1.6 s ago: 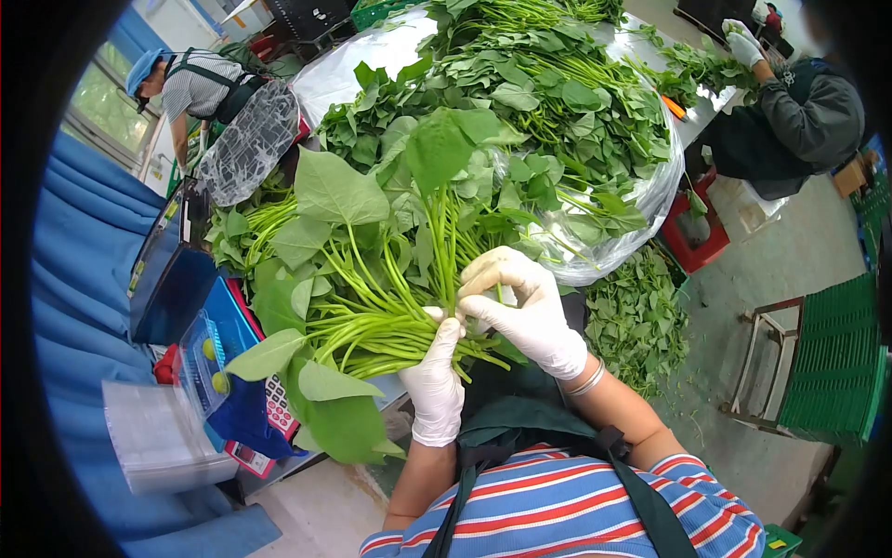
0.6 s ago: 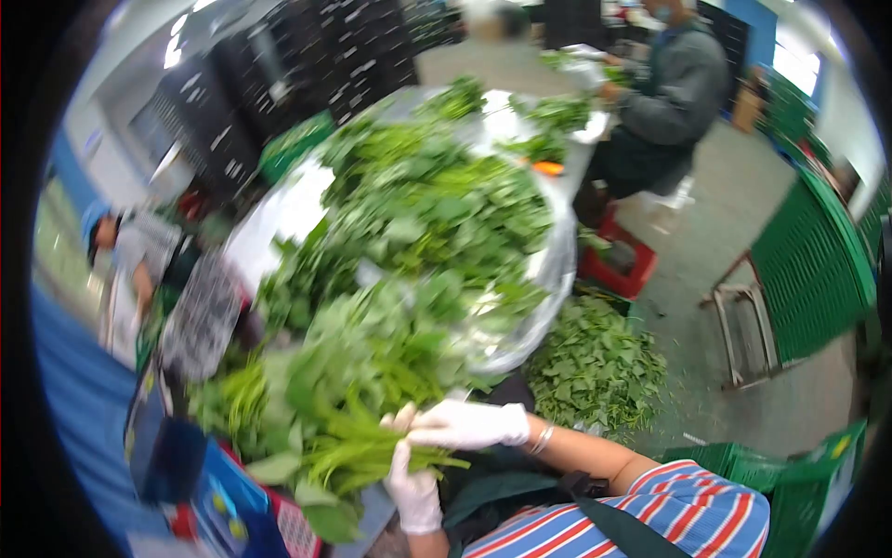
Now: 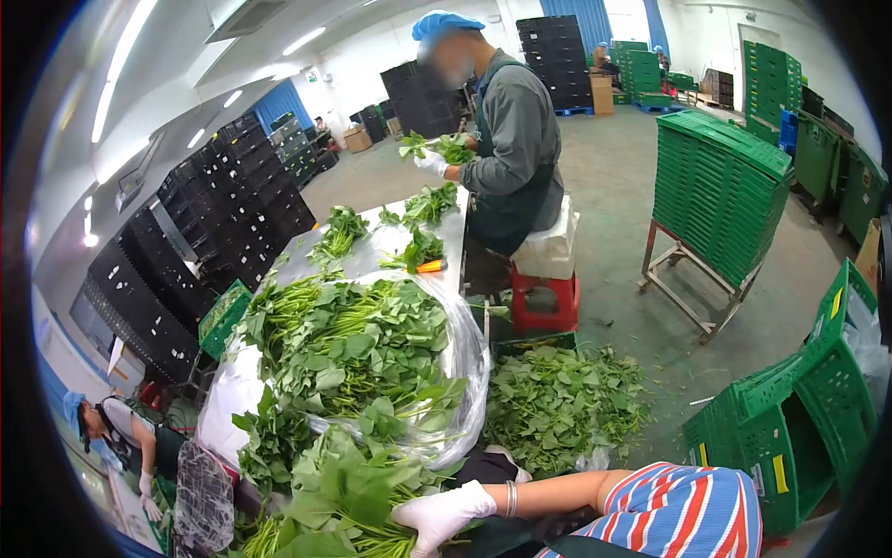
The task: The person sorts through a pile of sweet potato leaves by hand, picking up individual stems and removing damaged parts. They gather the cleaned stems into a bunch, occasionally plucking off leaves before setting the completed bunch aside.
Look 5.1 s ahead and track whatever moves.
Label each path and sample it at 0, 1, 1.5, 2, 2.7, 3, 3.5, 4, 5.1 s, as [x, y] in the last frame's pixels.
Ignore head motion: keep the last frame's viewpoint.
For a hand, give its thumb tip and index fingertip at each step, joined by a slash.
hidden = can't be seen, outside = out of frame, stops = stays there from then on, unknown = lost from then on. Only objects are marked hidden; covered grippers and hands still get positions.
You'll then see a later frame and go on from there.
bunch of sweet potato leaves: [348, 513] outside outside outside outside outside outside outside outside
leafy sweet potato stem: hidden hidden [357, 489] [317, 477] [377, 415] hidden hidden hidden hidden
leafy sweet potato stem: hidden hidden hidden hidden hidden hidden [343, 487] [277, 446] [303, 546]
left hand: [414, 552]/[403, 536] outside outside outside [352, 557]/[344, 556] outside outside outside/[343, 557] [364, 548]/[344, 547]
right hand: outside/[404, 534] [397, 497]/[403, 490] [387, 498]/[392, 492] [372, 493]/[375, 491] [378, 502]/[362, 495] [384, 514]/[380, 510] [366, 498]/[378, 488] [348, 487]/[355, 494] [382, 552]/[387, 538]

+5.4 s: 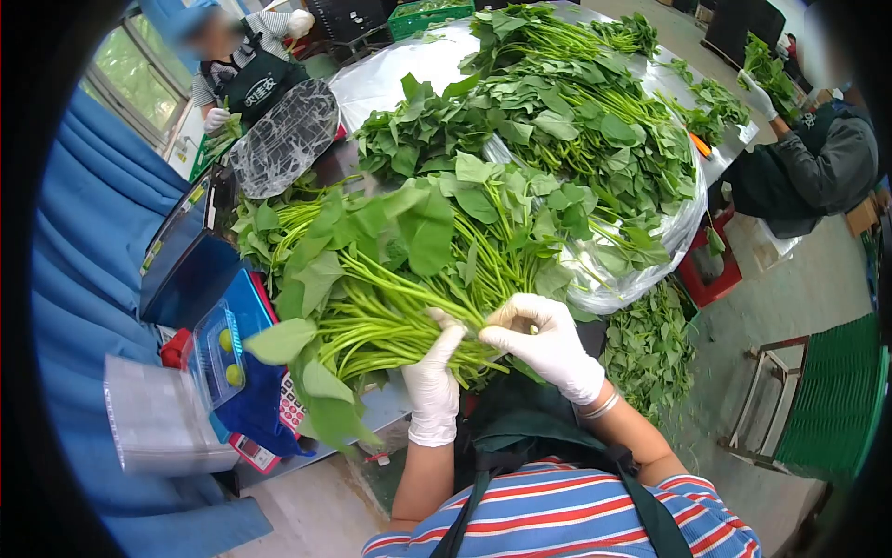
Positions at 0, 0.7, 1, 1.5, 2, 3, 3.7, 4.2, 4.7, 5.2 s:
bunch of sweet potato leaves: [365, 321] [337, 335] [391, 321] [461, 281] [467, 273] [438, 305] [418, 299] [478, 300] [386, 307] [382, 296]
single sweet potato leaf: [426, 234] [591, 184] hidden hidden hidden hidden hidden hidden hidden hidden
left hand: [454, 331]/[426, 309] [413, 323]/[399, 314] [465, 354]/[457, 339] [440, 406]/[405, 365] [237, 495]/[222, 493] [247, 506]/[249, 497] [253, 518]/[255, 511] [225, 494]/[227, 491] [461, 376]/[435, 339] [456, 312]/[446, 279]
right hand: [484, 342]/[493, 338] [551, 296]/[538, 293] [465, 369]/[460, 303] [463, 339]/[456, 319] [453, 313]/[447, 313] [431, 341]/[429, 335] [426, 342]/[424, 330] [474, 370]/[464, 348] [426, 348]/[445, 311] [459, 332]/[452, 305]

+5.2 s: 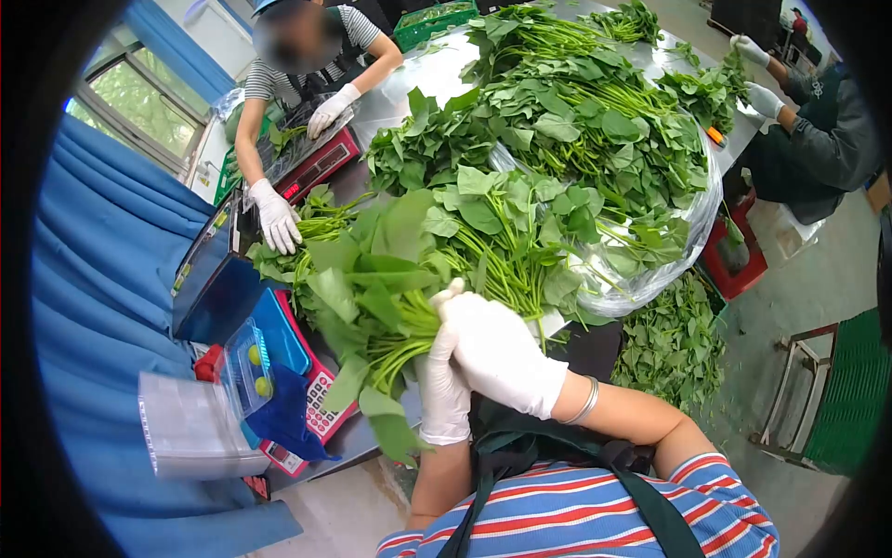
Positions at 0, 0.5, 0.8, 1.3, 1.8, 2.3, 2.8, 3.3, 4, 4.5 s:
bunch of sweet potato leaves: [383, 314] [316, 337] [311, 347] [319, 356] [310, 372] [322, 370] [303, 378] [312, 367] [313, 376] [336, 364]
leafy sweet potato stem: hidden [475, 234] [473, 238] [458, 198] [415, 259] [422, 266] [282, 354] hidden hidden hidden
leafy sweet potato stem: hidden hidden hidden hidden hidden hidden hidden [484, 242] [437, 144] [339, 323]
left hand: [451, 326]/[445, 293] [346, 352]/[347, 346] [346, 366]/[345, 358] [359, 371]/[354, 357] [353, 374]/[354, 366] [369, 380]/[362, 365] [348, 386]/[344, 377] [344, 384]/[342, 376] [360, 387]/[357, 376] [397, 385]/[391, 357]
right hand: [455, 345]/[447, 319] [504, 293]/[505, 280] [509, 277]/[519, 269] [523, 269]/[522, 258] [508, 299]/[501, 287] [487, 325]/[474, 316] [460, 318]/[467, 313] [516, 288]/[522, 280] [501, 308]/[490, 298] [458, 400]/[447, 375]

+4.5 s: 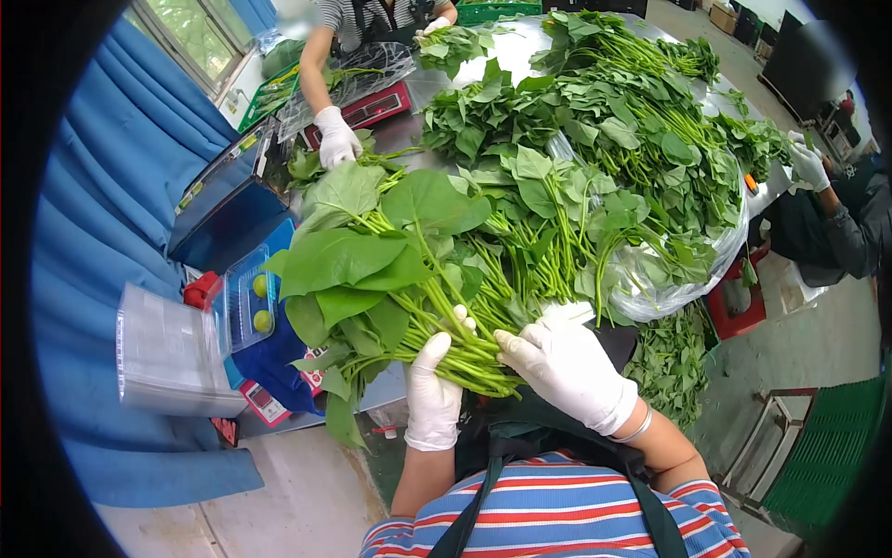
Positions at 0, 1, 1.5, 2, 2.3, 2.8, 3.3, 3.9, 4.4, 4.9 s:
bunch of sweet potato leaves: [379, 304] [321, 324] [333, 306] [376, 326] [356, 319] [364, 306] [320, 320] [335, 313] hidden hidden
leafy sweet potato stem: hidden [528, 233] [571, 152] [370, 240] [340, 296] [351, 273] hidden hidden hidden hidden
left hand: [443, 339]/[437, 309] [361, 344]/[360, 331] [381, 338]/[378, 326] [421, 332]/[424, 312] [431, 340]/[430, 313] [432, 340]/[422, 310] [359, 336]/[362, 329] [379, 336]/[374, 320] unknown
right hand: [509, 365]/[505, 335] [534, 290]/[537, 293] [574, 233]/[580, 235] [467, 317]/[477, 306] [452, 350]/[458, 331] [468, 342]/[465, 331] [621, 271]/[624, 251] [548, 298]/[548, 289] unknown

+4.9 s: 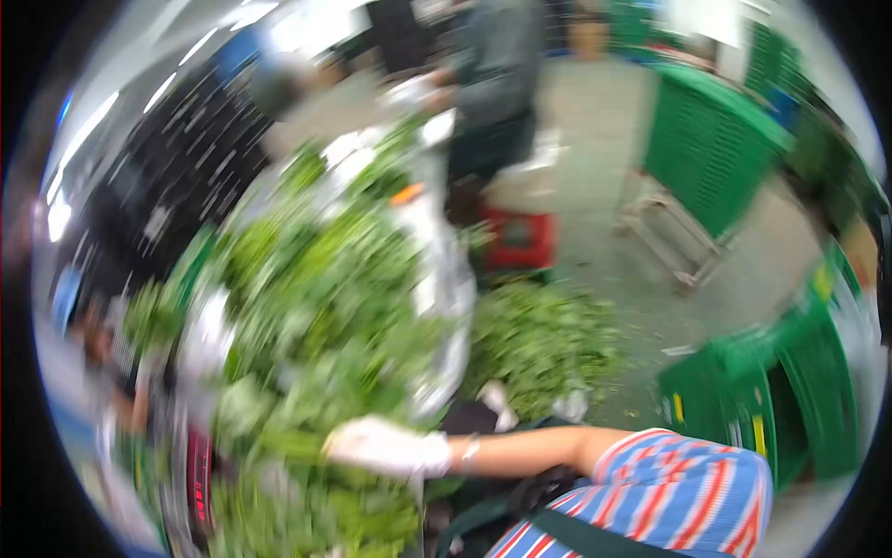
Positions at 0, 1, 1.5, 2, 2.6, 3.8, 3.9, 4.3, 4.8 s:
bunch of sweet potato leaves: hidden [314, 554] [299, 555] [307, 534] [314, 538] [311, 553] [306, 555] [315, 557] outside
leafy sweet potato stem: hidden hidden hidden hidden hidden [276, 443] [281, 406] [271, 493] outside

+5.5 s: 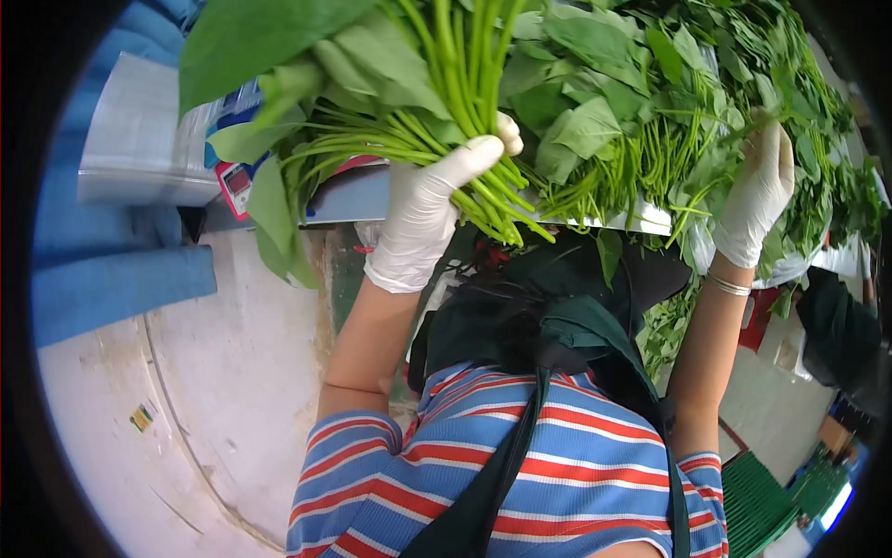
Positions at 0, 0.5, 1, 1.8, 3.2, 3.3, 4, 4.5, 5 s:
bunch of sweet potato leaves: [383, 98] [395, 116] [379, 110] [368, 137] [513, 15] [516, 14] [524, 13] [564, 29] outside
leafy sweet potato stem: hidden hidden hidden hidden [702, 86] [704, 86] [787, 45] [547, 15] hidden
left hand: [489, 148]/[484, 97] [464, 154]/[466, 127] [446, 154]/[451, 134] [438, 168]/[440, 141] [553, 125]/[546, 84] [555, 125]/[546, 84] [582, 114]/[571, 78] [619, 143]/[598, 111] [527, 82]/[526, 56]
right hand: [772, 123]/[760, 107] [620, 232]/[613, 221] [634, 148]/[636, 138] [625, 148]/[623, 147] [738, 121]/[730, 111] [732, 137]/[732, 129] [764, 165]/[765, 161] [651, 199]/[668, 181] [698, 252]/[695, 230]

